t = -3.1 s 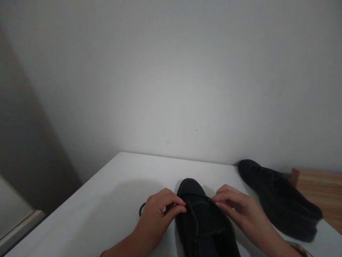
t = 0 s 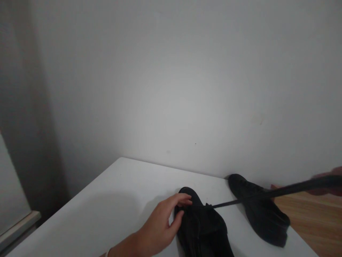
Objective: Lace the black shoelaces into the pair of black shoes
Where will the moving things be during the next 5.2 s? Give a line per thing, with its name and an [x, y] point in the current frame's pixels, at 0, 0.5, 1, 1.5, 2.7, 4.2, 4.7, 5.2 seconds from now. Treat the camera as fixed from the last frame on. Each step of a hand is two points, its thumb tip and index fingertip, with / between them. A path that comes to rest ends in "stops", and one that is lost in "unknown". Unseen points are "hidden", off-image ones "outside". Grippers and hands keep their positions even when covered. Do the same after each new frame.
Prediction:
black shoelace: hidden hidden [237, 183] [268, 190] [306, 186] [213, 202] [208, 209] [203, 207]
black leather shoe: [202, 225] [205, 224] [203, 222] [205, 218] [205, 218] [205, 218] [208, 219] [204, 220]
left hand: [182, 213]/[189, 200] [199, 247]/[196, 199] [209, 210]/[204, 180] [257, 121]/[261, 138] [324, 133]/[272, 167] [194, 206]/[185, 212] [207, 210]/[191, 222] [184, 196]/[176, 205]

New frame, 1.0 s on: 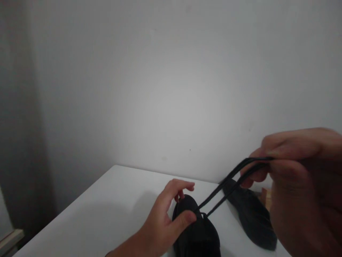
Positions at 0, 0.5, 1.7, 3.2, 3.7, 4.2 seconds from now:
black shoelace: [219, 193] [244, 198] [273, 194] [207, 209] [201, 216] [197, 214]
left hand: [200, 218]/[196, 188] [235, 138]/[241, 150] [286, 148]/[250, 177] [188, 213]/[180, 220] [200, 217]/[185, 231] [178, 204]/[171, 214]
right hand: [260, 165]/[269, 155] [266, 147]/[285, 131] [273, 142]/[259, 142] [211, 210]/[210, 211] [221, 222]/[233, 241] [231, 220]/[240, 232]

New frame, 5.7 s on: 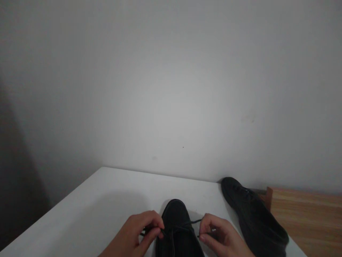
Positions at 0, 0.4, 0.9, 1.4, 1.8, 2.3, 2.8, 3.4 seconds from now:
black shoelace: [187, 223] [187, 224] [187, 224] [189, 224] [187, 227] [186, 226] [181, 228] hidden
left hand: [161, 229]/[161, 236] [155, 239]/[160, 245] [152, 242]/[155, 248] [152, 241]/[155, 252] [162, 236]/[163, 244] [163, 238]/[166, 243] [164, 249]/[175, 242] [168, 223]/[173, 227]
right hand: [197, 233]/[203, 239] [197, 235]/[201, 240] [196, 233]/[196, 238] [198, 234]/[197, 243] [196, 233]/[196, 241] [200, 238]/[193, 231] [202, 249]/[186, 238] [189, 220]/[179, 220]

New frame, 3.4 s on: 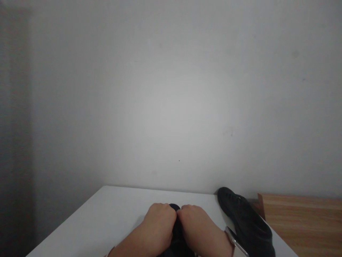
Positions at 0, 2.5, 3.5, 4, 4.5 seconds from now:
black shoelace: hidden [185, 189] [176, 227] stops
black leather shoe: [178, 237] [172, 218] [172, 218] [170, 217] [171, 221]
left hand: [169, 226]/[173, 231] [181, 188]/[181, 195] [168, 221]/[158, 237] [164, 221]/[152, 237] [160, 222]/[151, 236]
right hand: [186, 222]/[179, 226] [189, 181]/[189, 183] [187, 225]/[197, 241] [189, 224]/[205, 243] [196, 226]/[205, 236]

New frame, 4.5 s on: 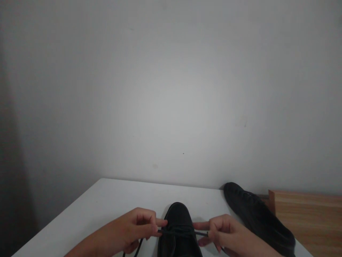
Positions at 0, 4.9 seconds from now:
black leather shoe: [179, 234] [181, 242]
left hand: [163, 227]/[152, 242] [169, 248]/[177, 248]

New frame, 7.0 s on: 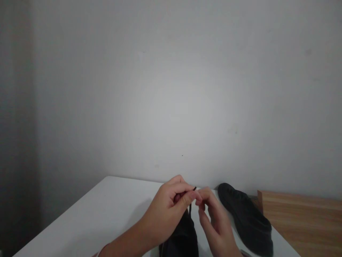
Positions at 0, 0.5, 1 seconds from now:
left hand: [199, 192]/[202, 209] [201, 193]/[208, 203] [203, 191]/[209, 204]
right hand: [196, 208]/[191, 210] [182, 223]/[173, 210] [198, 220]/[194, 218]

